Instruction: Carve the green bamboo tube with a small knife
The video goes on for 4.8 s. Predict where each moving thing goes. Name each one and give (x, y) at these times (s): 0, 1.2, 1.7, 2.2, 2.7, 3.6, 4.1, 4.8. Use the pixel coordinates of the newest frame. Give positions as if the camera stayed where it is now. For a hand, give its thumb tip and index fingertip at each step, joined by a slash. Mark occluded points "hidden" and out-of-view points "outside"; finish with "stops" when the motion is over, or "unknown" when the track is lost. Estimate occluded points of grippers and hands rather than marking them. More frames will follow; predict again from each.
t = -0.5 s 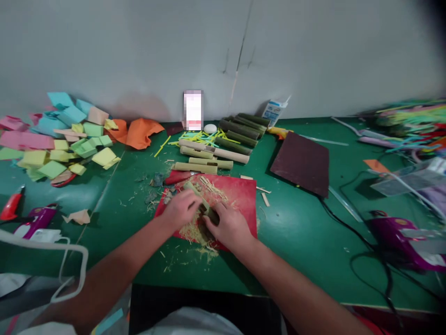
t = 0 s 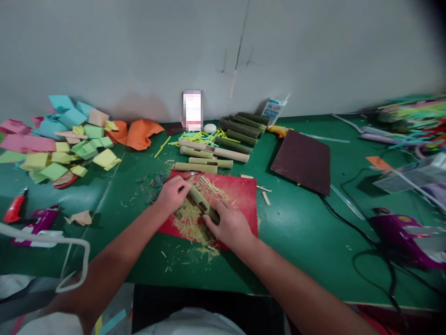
left hand: (195, 193)/(193, 199) (195, 194)/(195, 198) (195, 195)/(194, 200) (196, 197)/(196, 201) (194, 195)/(194, 199) (196, 201)/(197, 202) (197, 202)/(199, 202) (186, 176)/(187, 187)

